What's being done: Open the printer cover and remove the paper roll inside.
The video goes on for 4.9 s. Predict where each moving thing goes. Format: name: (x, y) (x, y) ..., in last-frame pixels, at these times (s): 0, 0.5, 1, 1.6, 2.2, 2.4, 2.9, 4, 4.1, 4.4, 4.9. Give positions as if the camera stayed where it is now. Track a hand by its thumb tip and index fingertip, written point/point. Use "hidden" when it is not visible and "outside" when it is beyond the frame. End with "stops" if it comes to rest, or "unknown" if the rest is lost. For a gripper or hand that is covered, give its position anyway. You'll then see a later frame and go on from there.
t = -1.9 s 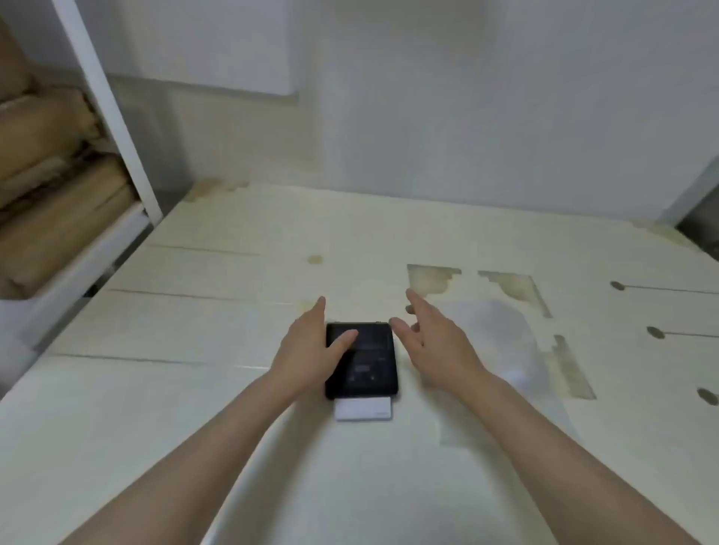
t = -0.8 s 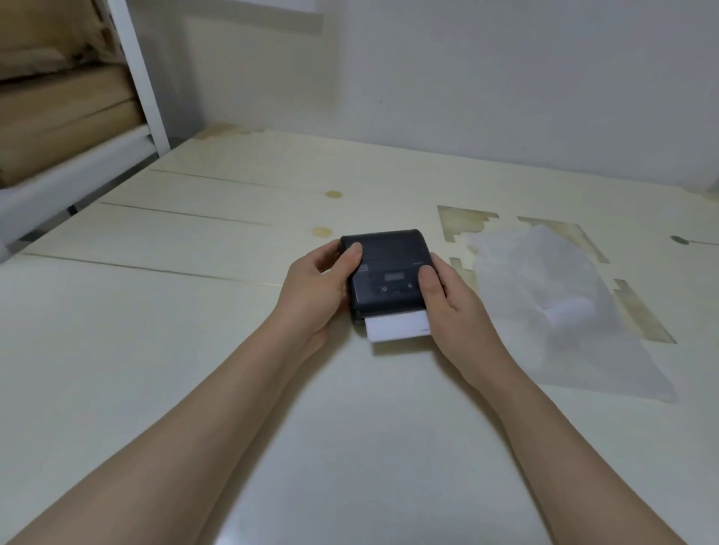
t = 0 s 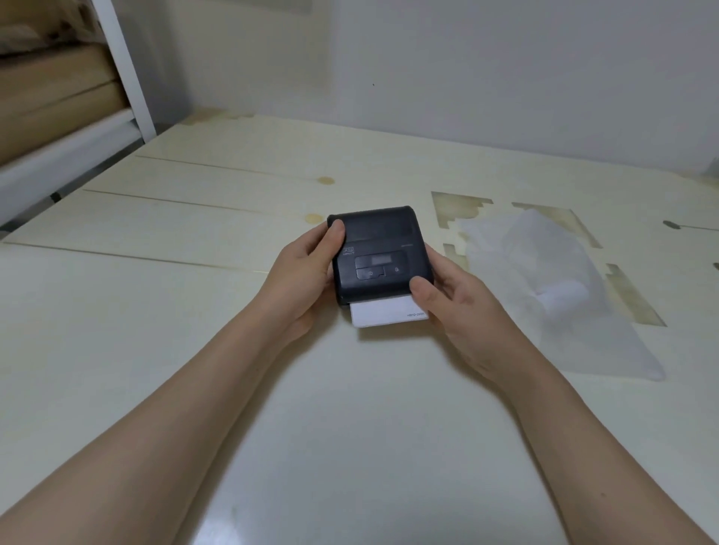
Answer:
black portable printer: (380, 254) (380, 244) (373, 265) (378, 268) (385, 269) (385, 260) stops
white paper slip: (386, 311) (388, 303) (376, 324) (376, 324) (382, 310) (382, 310) (382, 310) (390, 326) (389, 331) (486, 309) (684, 364)
left hand: (341, 223)/(361, 224) (338, 212)/(353, 216) (341, 225)/(359, 236) (332, 238)/(329, 220) (351, 264)/(356, 223) (353, 241)/(345, 226) (333, 214)/(337, 213) (335, 252)/(320, 205) (333, 256)/(314, 208) (345, 261)/(335, 227) (595, 377)/(600, 330)
right hand: (411, 285)/(402, 243) (416, 276)/(407, 236) (401, 297)/(394, 263) (403, 293)/(402, 263) (428, 255)/(421, 262) (452, 240)/(429, 249) (439, 234)/(411, 246) (379, 356)/(376, 289) (383, 356)/(374, 294) (474, 289)/(455, 290) (652, 332)/(639, 335)

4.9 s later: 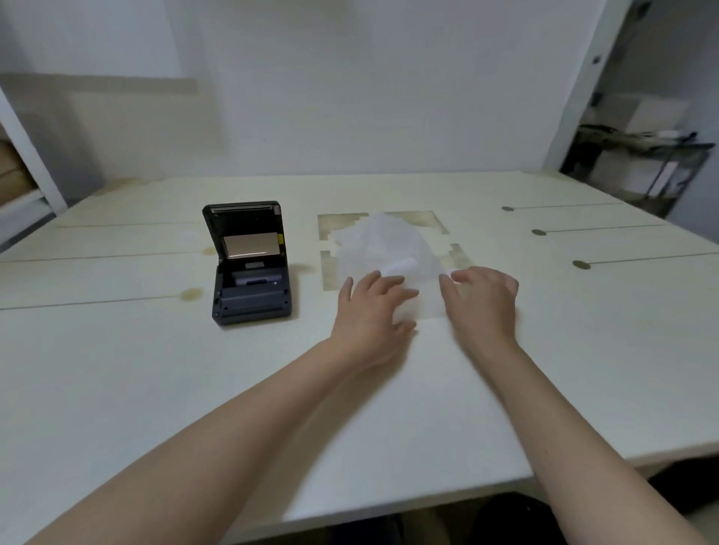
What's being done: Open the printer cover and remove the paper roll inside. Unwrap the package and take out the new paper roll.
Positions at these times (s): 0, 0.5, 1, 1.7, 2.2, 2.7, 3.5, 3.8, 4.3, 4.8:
white paper slip: (368, 270) (480, 279) stops
white paper roll: (395, 267) (377, 256) (376, 252) (384, 262) (388, 255) (391, 248) (392, 285) (384, 283) (384, 291) (381, 297)
left hand: (411, 316)/(415, 284) (381, 301)/(380, 286) (426, 283)/(425, 288) (335, 289)/(335, 291) (367, 248)/(347, 234) (382, 250)/(389, 243) (377, 251)/(373, 271) (388, 289)/(365, 276) (390, 305)/(370, 282) (395, 329)/(386, 294)
right hand: (443, 276)/(449, 284) (442, 315)/(429, 296) (435, 291)/(431, 295) (468, 291)/(462, 295) (427, 251)/(448, 241) (407, 256)/(428, 235) (422, 255)/(416, 256) (397, 281)/(404, 266) (410, 269)/(409, 267) (386, 307)/(370, 273)

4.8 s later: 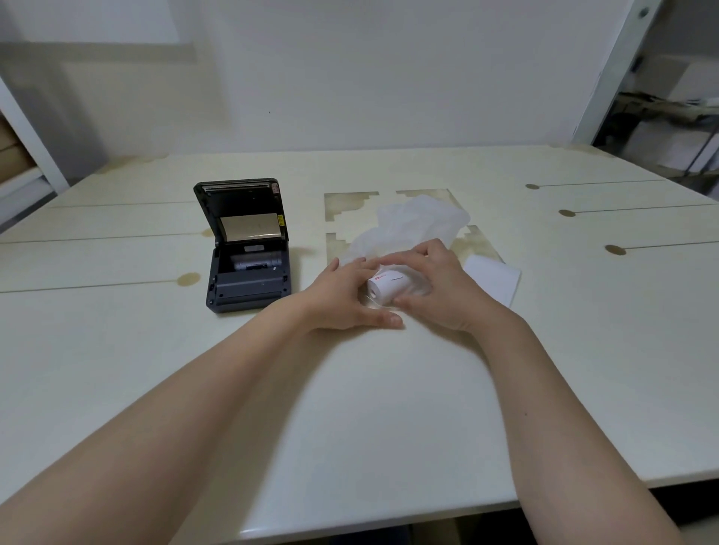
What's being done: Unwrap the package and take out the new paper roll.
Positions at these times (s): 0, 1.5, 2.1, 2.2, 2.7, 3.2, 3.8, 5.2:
white paper roll: (389, 285) (404, 243) (382, 252) (382, 252) (382, 256) (376, 264) (382, 267) (350, 268)
left hand: (404, 322)/(395, 282) (384, 236)/(389, 230) (372, 254)/(371, 228) (375, 254)/(363, 217) (377, 254)/(369, 241) (371, 271)/(373, 258) (376, 265)/(370, 251) (330, 257)/(328, 230)
right hand: (394, 297)/(378, 259) (389, 258)/(394, 220) (385, 258)/(386, 246) (387, 254)/(385, 248) (390, 254)/(386, 233) (385, 261)/(381, 252) (395, 250)/(391, 251) (376, 259)/(378, 226)

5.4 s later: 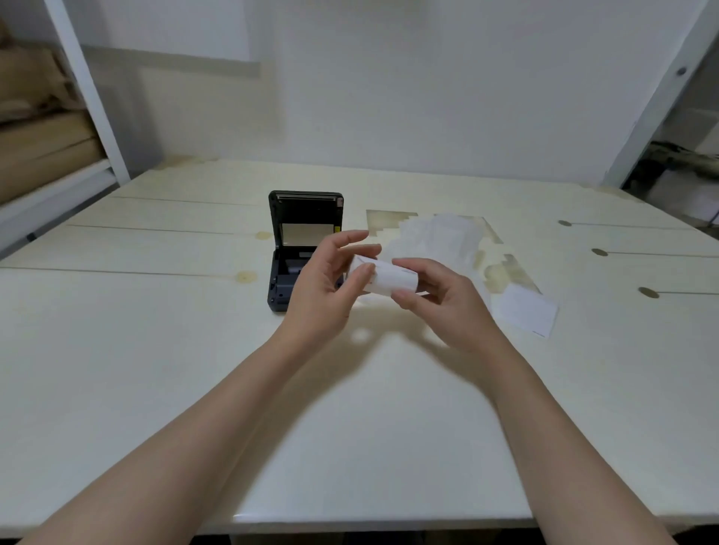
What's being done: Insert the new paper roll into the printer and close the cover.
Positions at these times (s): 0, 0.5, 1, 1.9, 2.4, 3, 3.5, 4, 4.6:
white paper roll: (384, 278) (348, 257) (326, 242) (325, 231) (302, 253) (303, 266) stops
left hand: (366, 267)/(368, 236) (338, 265)/(335, 231) (310, 248)/(308, 225) (304, 243)/(308, 211) (281, 251)/(286, 233) (261, 264)/(288, 258) (303, 307)/(303, 255) (296, 301)/(297, 289) (291, 284)/(298, 289)
right hand: (394, 293)/(393, 263) (369, 258)/(383, 218) (333, 243)/(341, 229) (327, 241)/(331, 219) (329, 271)/(304, 243) (332, 274)/(309, 256) (320, 281)/(313, 274) (321, 298)/(312, 292) (322, 315)/(312, 311)

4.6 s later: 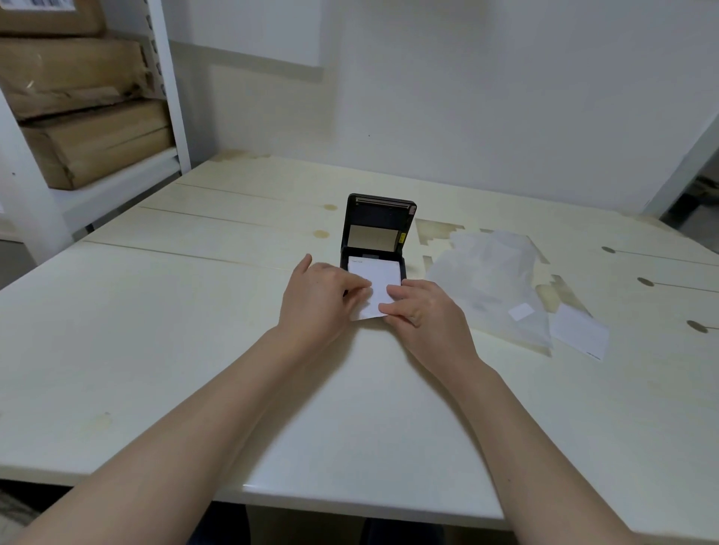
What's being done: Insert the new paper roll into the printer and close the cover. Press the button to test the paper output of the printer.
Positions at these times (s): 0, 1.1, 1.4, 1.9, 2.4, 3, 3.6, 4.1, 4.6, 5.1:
black portable printer: (375, 256) (371, 265) (372, 270) (372, 269) (372, 272) (399, 265) (384, 262) (388, 258) (390, 257) (383, 255)
left hand: (364, 284)/(367, 289) (366, 302)/(334, 220) (363, 311)/(353, 245) (363, 305)/(357, 273) (356, 271)/(332, 272) (372, 268)/(372, 251) (374, 262)/(361, 244) (357, 240)/(355, 237) (360, 233)/(357, 229) (358, 240)/(308, 237)
right hand: (390, 316)/(381, 311) (403, 263)/(392, 247) (397, 292)/(387, 276) (396, 287)/(388, 282) (405, 258)/(415, 243) (418, 232)/(419, 243) (423, 212)/(408, 206) (440, 229)/(404, 246) (448, 230)/(411, 247) (393, 240)/(394, 246)

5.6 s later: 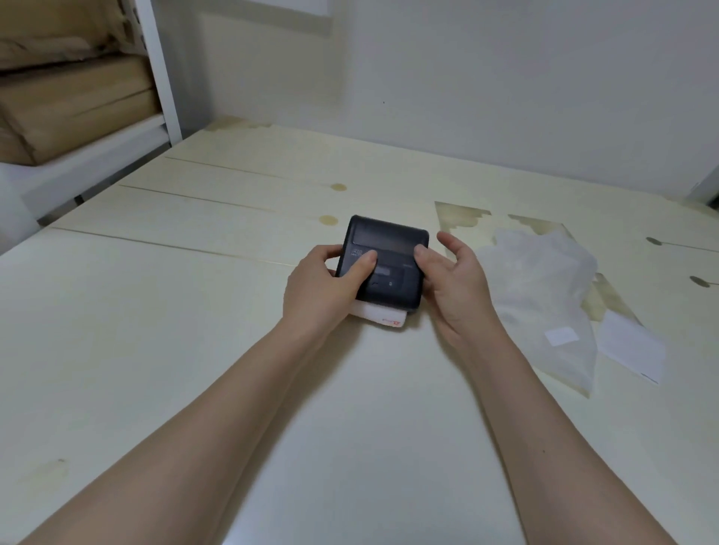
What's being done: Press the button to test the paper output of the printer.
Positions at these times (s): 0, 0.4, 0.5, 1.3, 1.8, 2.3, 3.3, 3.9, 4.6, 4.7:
black portable printer: (382, 263) (379, 268) (379, 268) (394, 245) (395, 245) (392, 245) (389, 245) (389, 240) stops
left hand: (373, 250)/(349, 242) (377, 258)/(339, 258) (372, 257)/(339, 256) (381, 267)/(355, 228) (381, 266)/(353, 229) (380, 267)/(352, 229) (377, 265)/(351, 231) (379, 262)/(358, 226) (363, 249)/(358, 224) (363, 249)/(358, 224)
right hand: (414, 250)/(433, 235) (413, 253)/(399, 235) (412, 253)/(397, 234) (440, 229)/(416, 220) (439, 228)/(411, 221) (429, 236)/(413, 219) (418, 254)/(404, 221) (414, 257)/(414, 214) (406, 268)/(420, 214) (407, 269)/(419, 214)

